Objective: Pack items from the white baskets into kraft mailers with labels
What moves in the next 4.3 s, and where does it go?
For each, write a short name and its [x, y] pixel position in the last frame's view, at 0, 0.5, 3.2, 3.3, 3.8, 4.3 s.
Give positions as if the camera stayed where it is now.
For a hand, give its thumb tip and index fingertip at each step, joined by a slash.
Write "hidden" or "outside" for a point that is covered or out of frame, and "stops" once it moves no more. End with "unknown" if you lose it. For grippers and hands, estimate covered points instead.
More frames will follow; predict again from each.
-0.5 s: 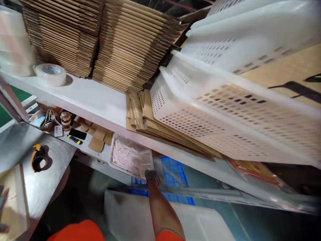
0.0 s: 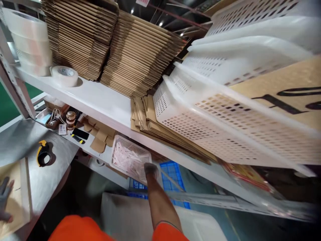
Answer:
right hand: [144, 159]/[145, 165] [80, 173]/[75, 171] outside outside outside outside

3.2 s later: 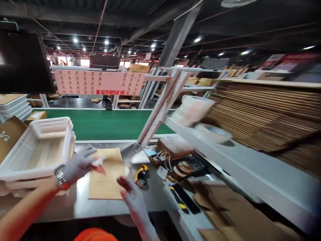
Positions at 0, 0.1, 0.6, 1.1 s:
white shipping label: [98, 164] [112, 180] [131, 199] [130, 194]
left hand: [92, 163]/[98, 160] [104, 177]/[110, 174] [141, 210]/[137, 213] [140, 203]/[135, 208]
right hand: [121, 189]/[120, 179] [118, 190]/[116, 180] [141, 205]/[130, 204] [145, 212]/[137, 211]

